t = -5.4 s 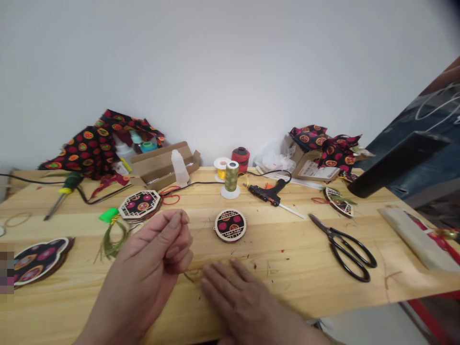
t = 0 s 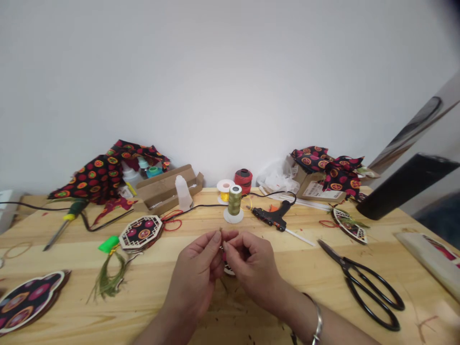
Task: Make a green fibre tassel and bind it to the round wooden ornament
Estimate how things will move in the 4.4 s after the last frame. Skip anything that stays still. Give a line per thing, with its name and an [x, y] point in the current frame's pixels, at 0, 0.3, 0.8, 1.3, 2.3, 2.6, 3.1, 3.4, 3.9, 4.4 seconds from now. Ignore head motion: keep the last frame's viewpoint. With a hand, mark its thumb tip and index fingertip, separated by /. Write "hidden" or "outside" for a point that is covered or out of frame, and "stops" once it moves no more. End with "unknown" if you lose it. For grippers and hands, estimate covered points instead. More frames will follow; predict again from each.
thin green fibre bundle: [221, 240] [221, 241] [219, 242] [224, 273] [224, 275] [228, 278] [232, 248] [235, 244] [233, 235] [227, 232]
left hand: [225, 232]/[232, 233] [225, 233]/[231, 234] [223, 231]/[228, 239] [231, 238]/[234, 252] [233, 240]/[233, 258] [234, 241]/[237, 259] [234, 240]/[244, 250] [238, 243]/[243, 252] [234, 242]/[238, 236] [230, 237]/[233, 232]
right hand: [227, 246]/[226, 257] [226, 246]/[226, 257] [232, 245]/[228, 244] [225, 244]/[225, 237] [231, 241]/[232, 246] [234, 235]/[242, 244] [237, 231]/[244, 241] [236, 231]/[243, 240] [243, 224]/[236, 225] [232, 236]/[220, 232]

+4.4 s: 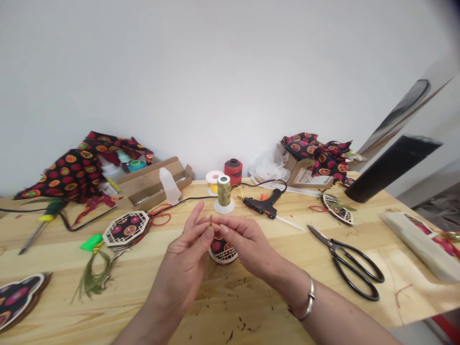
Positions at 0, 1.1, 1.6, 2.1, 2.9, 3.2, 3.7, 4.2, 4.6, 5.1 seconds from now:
thin green fibre bundle: [211, 223] [209, 260] [211, 263] [191, 227] [199, 216] [204, 229] [197, 227] [211, 304] [223, 254] [221, 249]
left hand: [215, 227]/[218, 223] [211, 260]/[215, 287] [212, 265]/[218, 284] [199, 230]/[201, 241] [204, 220]/[207, 209] [200, 220]/[200, 206] [172, 221]/[173, 214] unknown
right hand: [216, 227]/[204, 223] [219, 175]/[217, 181] [249, 82]/[249, 103] [320, 197]/[299, 184] [203, 231]/[188, 228] [209, 234]/[210, 246] [219, 228]/[223, 235] [224, 273]/[224, 282] [231, 249]/[228, 272] [229, 243]/[225, 257]

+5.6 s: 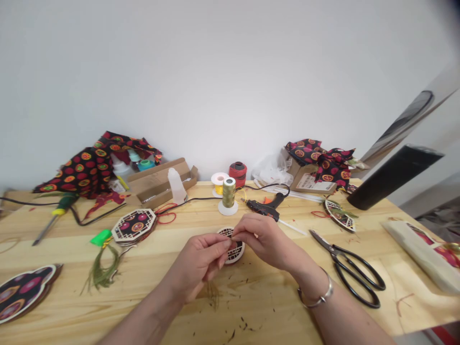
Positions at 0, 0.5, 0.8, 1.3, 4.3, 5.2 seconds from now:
thin green fibre bundle: [230, 240] [223, 232] [227, 231] [226, 229] [211, 256] [195, 248]
black scissors: [346, 263] [346, 263] [346, 263] [335, 252] [251, 294] [318, 247]
left hand: [232, 240]/[232, 252] [225, 233]/[228, 238] [226, 235]/[230, 241] [224, 232]/[227, 237] [207, 261]/[209, 266] [193, 256]/[195, 258]
right hand: [239, 232]/[236, 240] [270, 215]/[265, 214] [260, 251]/[265, 274] [342, 264]/[340, 260] [247, 313]/[240, 318] [318, 261]/[314, 261]

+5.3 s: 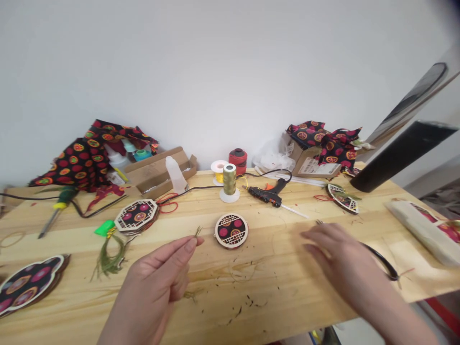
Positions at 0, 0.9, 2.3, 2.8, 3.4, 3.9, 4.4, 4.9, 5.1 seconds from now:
thin green fibre bundle: [197, 234] [201, 239] [207, 240] [205, 239] [214, 244] [219, 253] [221, 255] stops
left hand: [195, 241]/[198, 244] [199, 247]/[203, 250] [207, 248]/[210, 249] [205, 247]/[208, 248] [212, 255]/[216, 258] [220, 258]/[224, 262] [222, 261]/[226, 266] [222, 263]/[226, 270] [224, 265]/[227, 275]
right hand: [308, 242]/[301, 240] [262, 255]/[255, 255] [231, 277]/[229, 287] [233, 278]/[231, 288] [227, 248]/[223, 244] [220, 255]/[224, 255] [221, 256]/[228, 262] stops

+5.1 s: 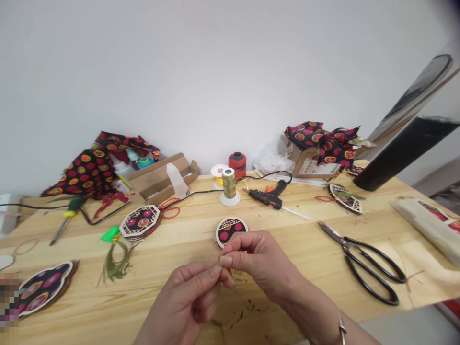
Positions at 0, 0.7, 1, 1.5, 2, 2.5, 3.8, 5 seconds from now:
thin green fibre bundle: [221, 262] [228, 255] [231, 245] [219, 218] [220, 225] [225, 230] [203, 221] [208, 230]
left hand: [223, 269]/[227, 279] [228, 265]/[235, 272] [225, 261]/[232, 265] [201, 226]/[216, 217] [222, 228]/[229, 244] [226, 235]/[222, 257] [210, 224]/[213, 213] [173, 228]/[176, 218]
right hand: [220, 260]/[225, 263] [229, 240]/[237, 249] [234, 226]/[241, 234] [222, 214]/[228, 228] [222, 218]/[228, 235] [225, 213]/[225, 227] [214, 232]/[195, 229] [247, 226]/[249, 235]

